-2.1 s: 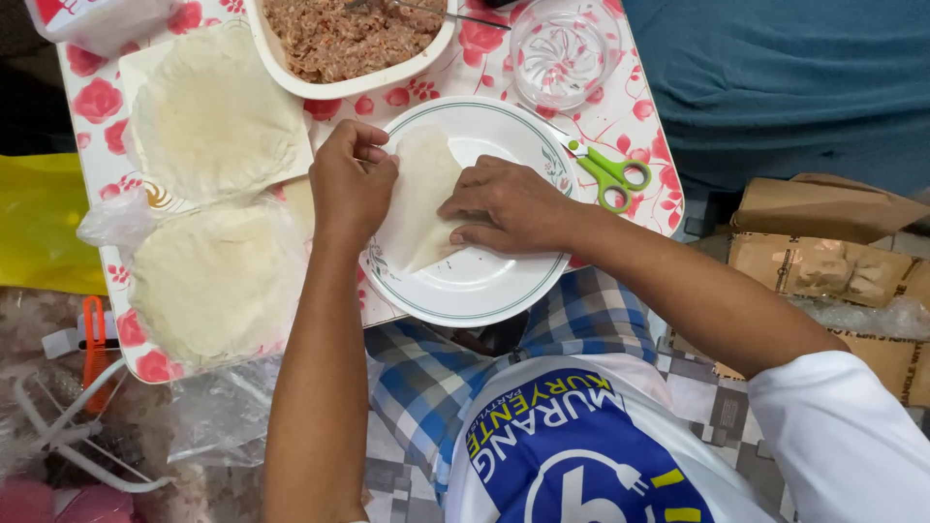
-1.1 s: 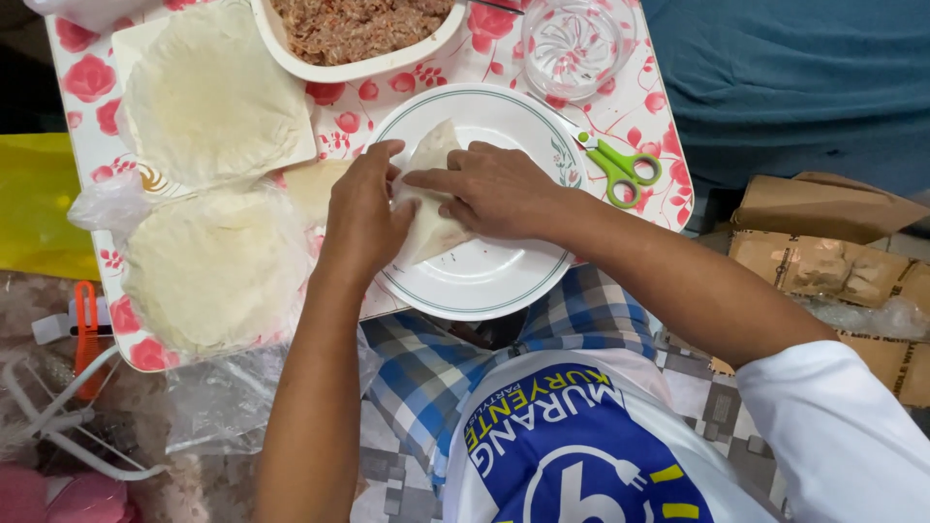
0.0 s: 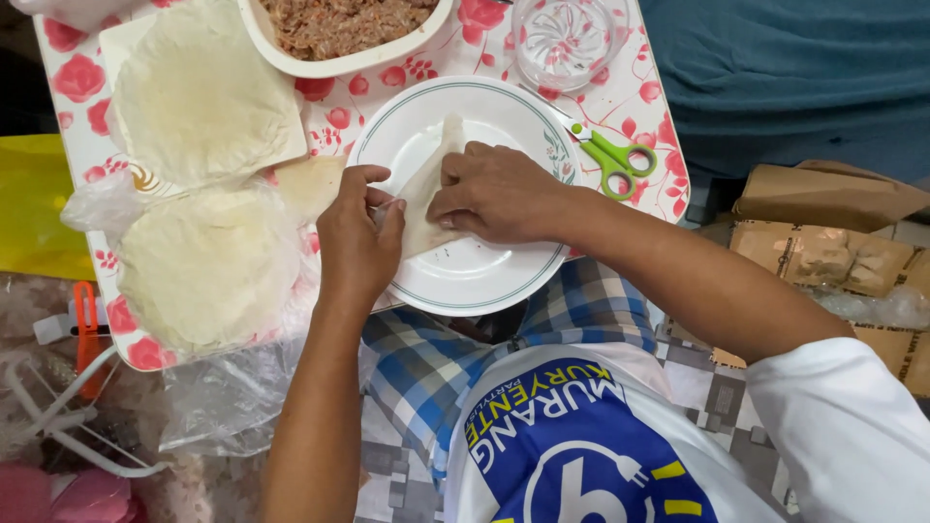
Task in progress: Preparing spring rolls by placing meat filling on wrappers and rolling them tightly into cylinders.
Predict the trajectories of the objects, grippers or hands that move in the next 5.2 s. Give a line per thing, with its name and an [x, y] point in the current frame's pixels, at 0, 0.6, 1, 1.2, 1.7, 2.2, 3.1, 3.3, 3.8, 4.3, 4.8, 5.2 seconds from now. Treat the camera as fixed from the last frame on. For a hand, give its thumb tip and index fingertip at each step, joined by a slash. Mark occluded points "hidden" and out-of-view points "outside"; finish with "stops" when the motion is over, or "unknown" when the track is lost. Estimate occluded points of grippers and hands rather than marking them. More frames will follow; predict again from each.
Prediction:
thin pale spring roll wrapper with meat filling: [429, 196] [441, 189] [442, 183] [443, 184] [447, 183] [449, 204] [453, 204] [452, 197] [454, 192] [461, 200] [463, 194] [463, 185]
left hand: [395, 205]/[383, 173] [410, 243]/[391, 192] [410, 239]/[390, 191] [414, 240]/[390, 198] [419, 232]/[399, 196] [439, 236]/[416, 196] [448, 256]/[461, 228] [450, 258]/[466, 229] [457, 259]/[471, 229] [465, 255]/[471, 228] [477, 245]/[469, 211] [463, 219]/[454, 189]
right hand: [439, 219]/[435, 216] [447, 226]/[436, 224] [450, 231]/[440, 229] [446, 232]/[430, 229] [451, 235]/[433, 227] [446, 190]/[428, 185] [438, 178]/[404, 146] [433, 161]/[396, 131] [431, 139]/[401, 121] [419, 167]/[387, 139] [438, 144]/[409, 146] [444, 122]/[403, 128]

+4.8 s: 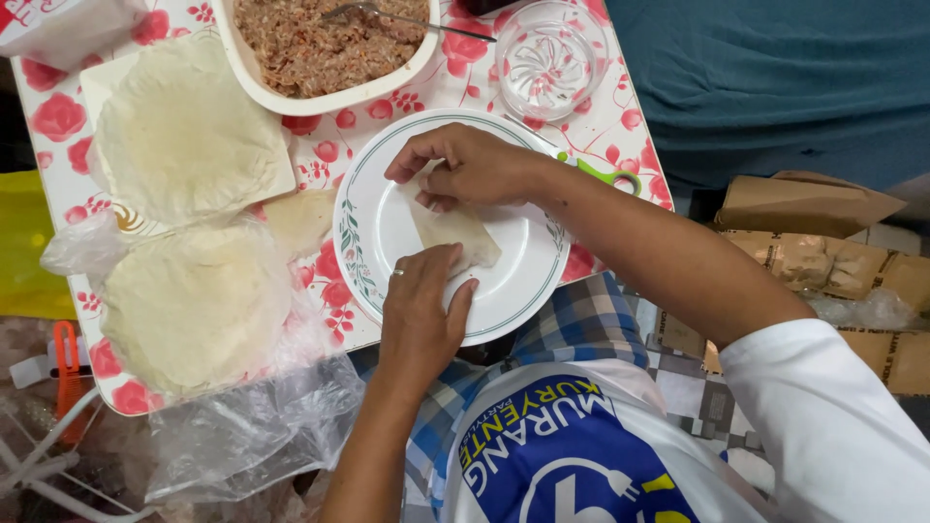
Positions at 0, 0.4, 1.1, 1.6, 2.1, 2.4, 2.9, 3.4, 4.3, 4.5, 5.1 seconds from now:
thin pale spring roll wrapper with meat filling: [453, 230] [453, 221] [456, 225] [454, 226] [457, 228] [456, 227] [446, 209] stops
left hand: [469, 280]/[460, 246] [454, 255]/[443, 225] [438, 252]/[445, 233] [444, 258]/[452, 244] [444, 262]/[459, 234] [441, 264]/[459, 230] [439, 267]/[456, 231] [445, 264]/[457, 229] [439, 262]/[457, 240] stops
right hand: [426, 182]/[397, 185] [431, 161]/[391, 168] [409, 185]/[380, 156] [410, 184]/[377, 160] [410, 179]/[378, 157] [411, 176]/[382, 148] [433, 142]/[412, 117] [467, 223]/[459, 215] [468, 225]/[464, 214] [467, 226]/[462, 214] [480, 232]/[466, 212]

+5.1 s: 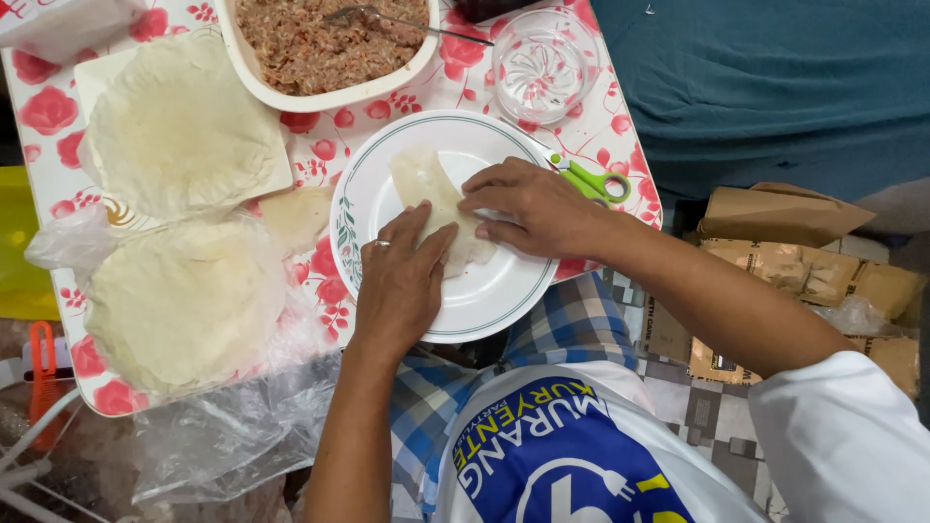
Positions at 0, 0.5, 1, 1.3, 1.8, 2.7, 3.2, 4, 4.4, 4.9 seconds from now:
right hand: [477, 226]/[463, 207] [475, 222]/[462, 205] [528, 131]/[542, 89] [537, 120]/[536, 99] [453, 262]/[426, 202] [427, 230]/[390, 182] [459, 252]/[420, 191] [431, 208]/[393, 155] [476, 242]/[439, 183] [496, 260]/[455, 228]

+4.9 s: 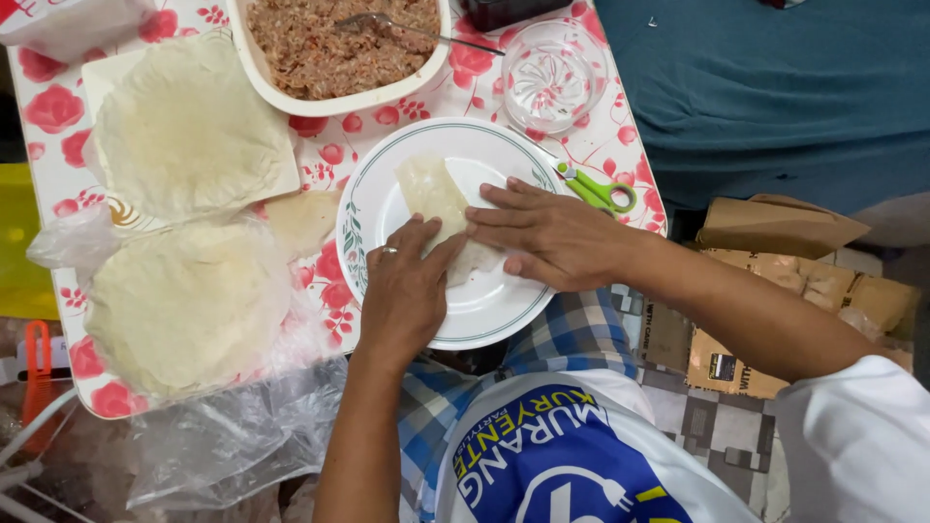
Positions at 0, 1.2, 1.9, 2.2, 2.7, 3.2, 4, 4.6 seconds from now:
left hand: [440, 264]/[462, 242] [439, 265]/[461, 240] [432, 257]/[461, 242] [431, 262]/[459, 244] [436, 259]/[462, 242] [439, 259]/[462, 240] [440, 264]/[452, 257] [455, 279]/[457, 261]
right hand: [504, 267]/[462, 234] [561, 109]/[548, 94] [457, 299]/[452, 285] [446, 286]/[450, 280] [488, 273]/[485, 248] [487, 266]/[490, 260] [474, 276]/[467, 256] [480, 268]/[468, 249]

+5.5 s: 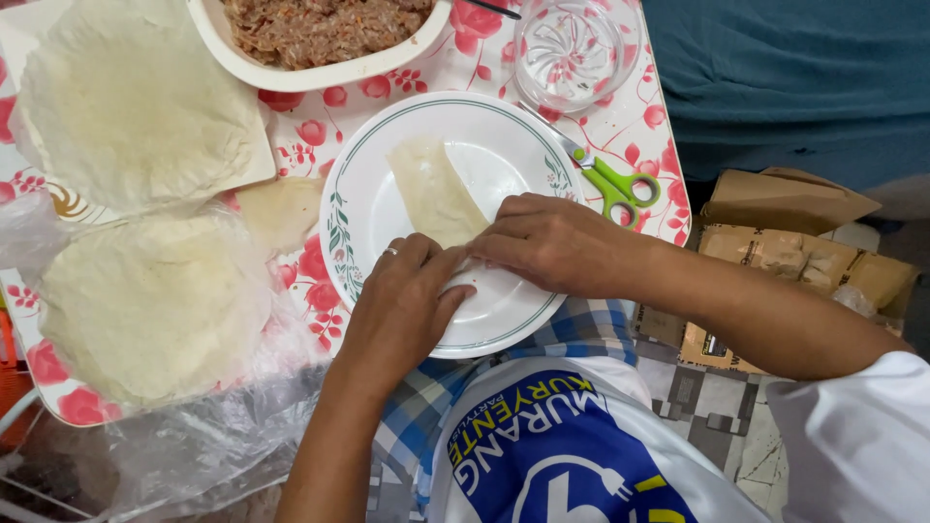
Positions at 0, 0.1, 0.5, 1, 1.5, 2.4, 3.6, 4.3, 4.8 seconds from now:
left hand: [464, 281]/[464, 254] [460, 278]/[465, 255] [451, 264]/[453, 252] [446, 258]/[448, 246] [446, 258]/[448, 246] [426, 250]/[432, 230] [441, 263]/[462, 244] [448, 264]/[463, 246] [450, 263]/[462, 244]
right hand: [481, 264]/[471, 254] [482, 262]/[470, 256] [481, 249]/[465, 229] [494, 247]/[479, 230] [492, 241]/[464, 223] [486, 230]/[468, 209] [495, 239]/[487, 231] [488, 248]/[472, 237] [478, 250]/[470, 243]

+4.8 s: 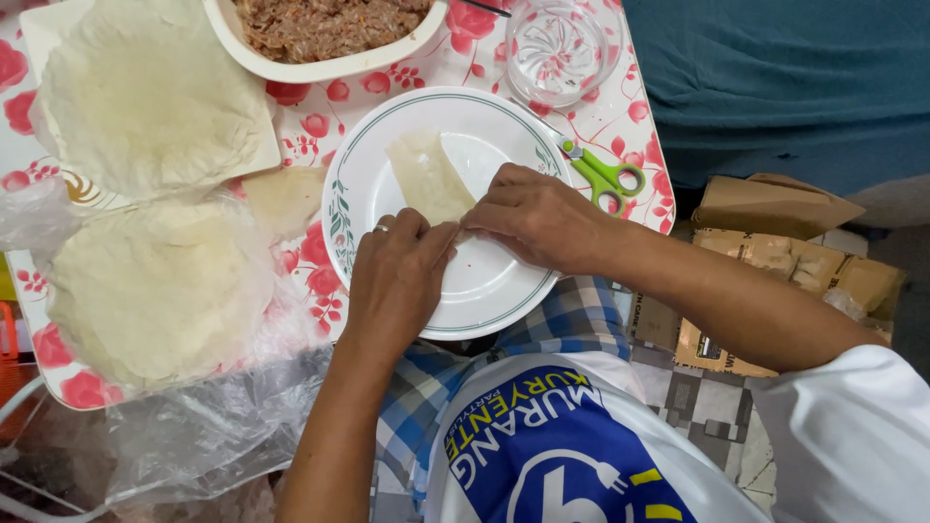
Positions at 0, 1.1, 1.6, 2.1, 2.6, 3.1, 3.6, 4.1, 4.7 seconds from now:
left hand: [446, 244]/[457, 227] [434, 226]/[447, 212] [431, 227]/[450, 214] [430, 232]/[446, 211] [430, 235]/[435, 216] [436, 231]/[432, 219] [433, 224]/[438, 213] [436, 224]/[441, 212] [433, 219]/[433, 204]
right hand: [472, 230]/[464, 224] [466, 214]/[461, 208] [476, 215]/[477, 200] [464, 215]/[467, 206] [462, 216]/[461, 206] [465, 218]/[465, 201] [458, 213]/[464, 204] stops

